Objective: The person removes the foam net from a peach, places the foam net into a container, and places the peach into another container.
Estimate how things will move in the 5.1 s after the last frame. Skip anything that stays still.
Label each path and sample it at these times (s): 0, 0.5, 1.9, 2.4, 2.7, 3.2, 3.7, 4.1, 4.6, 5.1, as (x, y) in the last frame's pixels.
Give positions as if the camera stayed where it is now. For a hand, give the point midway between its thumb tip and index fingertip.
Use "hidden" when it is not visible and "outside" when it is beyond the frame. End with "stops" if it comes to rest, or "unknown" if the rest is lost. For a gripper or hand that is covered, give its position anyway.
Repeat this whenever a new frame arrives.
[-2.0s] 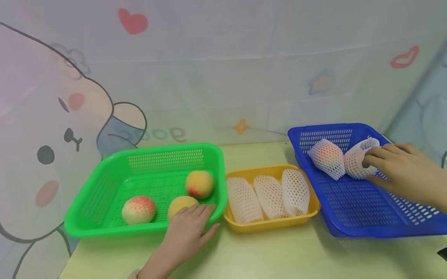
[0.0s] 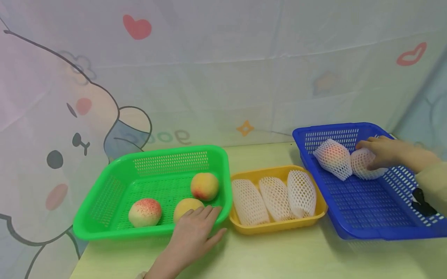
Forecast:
red-speckled peach: (366, 164) (365, 163) (368, 166) (369, 168) (370, 170) (369, 174) (364, 177) (356, 180) (355, 182) (354, 188)
white foam net: (367, 164) (366, 164) (370, 168) (371, 170) (372, 171) (371, 174) (365, 179) (357, 181) (357, 183) (355, 188)
right hand: (352, 158) (349, 160) (352, 165) (353, 167) (354, 168) (351, 171) (345, 176) (340, 178) (341, 181) (339, 186)

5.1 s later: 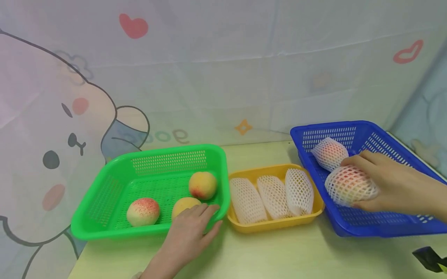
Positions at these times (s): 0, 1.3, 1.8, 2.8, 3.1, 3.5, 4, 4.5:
red-speckled peach: (351, 186) (318, 188) (308, 189) (285, 201) (277, 202) (271, 205) (264, 206) (258, 204)
white foam net: (351, 186) (317, 188) (306, 190) (282, 203) (277, 205) (274, 206) (272, 207) (269, 204)
left hand: (219, 211) (239, 205) (253, 203) (256, 206) (256, 206) (258, 207) (257, 209) (253, 207)
right hand: (336, 184) (306, 185) (297, 184) (278, 197) (275, 200) (274, 200) (276, 195) (282, 193)

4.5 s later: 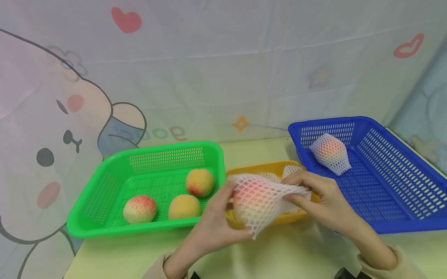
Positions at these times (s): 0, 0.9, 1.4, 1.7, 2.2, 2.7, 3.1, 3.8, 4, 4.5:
red-speckled peach: (255, 201) (243, 193) (224, 193) (203, 190) (178, 184) (163, 183) (164, 187) (168, 188) (171, 185) (172, 189)
white foam net: (265, 201) (277, 189) (281, 174) (271, 172) (258, 173) (254, 176) (252, 184) (247, 193) stops
left hand: (250, 204) (242, 190) (222, 189) (204, 187) (180, 180) (166, 180) (166, 183) (168, 184) stops
right hand: (279, 190) (293, 178) (294, 172) (281, 178) (265, 181) (258, 182) (242, 197) (248, 203) (249, 202) (249, 196)

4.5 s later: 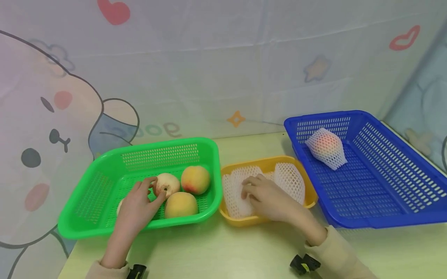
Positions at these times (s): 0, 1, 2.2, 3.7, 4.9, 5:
red-speckled peach: (166, 188) (162, 192) (158, 193) stops
white foam net: (244, 188) (250, 187) (254, 187) stops
left hand: (164, 182) (165, 181) (186, 187) (215, 202) stops
right hand: (245, 193) (249, 180) (274, 173) (319, 150) (315, 136) (315, 135)

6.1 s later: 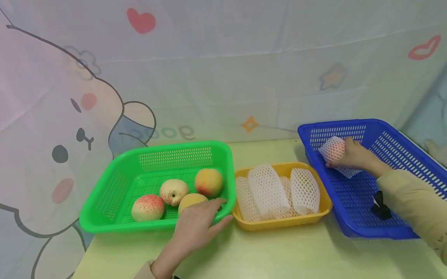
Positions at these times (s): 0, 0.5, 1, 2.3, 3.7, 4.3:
red-speckled peach: (338, 152) (337, 152) (337, 144) (334, 133) (318, 164) (310, 185)
white foam net: (336, 153) (334, 153) (334, 146) (333, 135) (314, 165) (307, 186)
right hand: (329, 151) (327, 151) (327, 144) (326, 133) (306, 163) (297, 180)

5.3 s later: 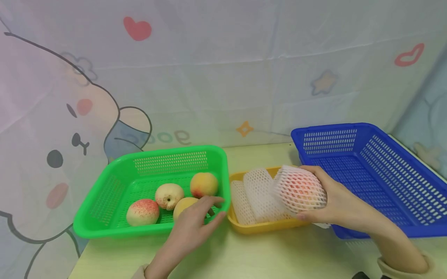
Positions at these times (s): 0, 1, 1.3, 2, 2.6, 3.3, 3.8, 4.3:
red-speckled peach: (303, 193) (279, 209) (272, 217) (267, 222) (259, 224) (252, 224) (248, 222) (242, 218)
white foam net: (300, 193) (277, 209) (269, 217) (266, 224) (262, 225) (259, 225) (259, 223) (258, 218)
left hand: (224, 204) (237, 207) (240, 210) (246, 220) (248, 222) (246, 224) (243, 222) (237, 216)
right hand: (290, 186) (270, 205) (263, 213) (259, 217) (257, 219) (258, 214) (262, 208) (267, 204)

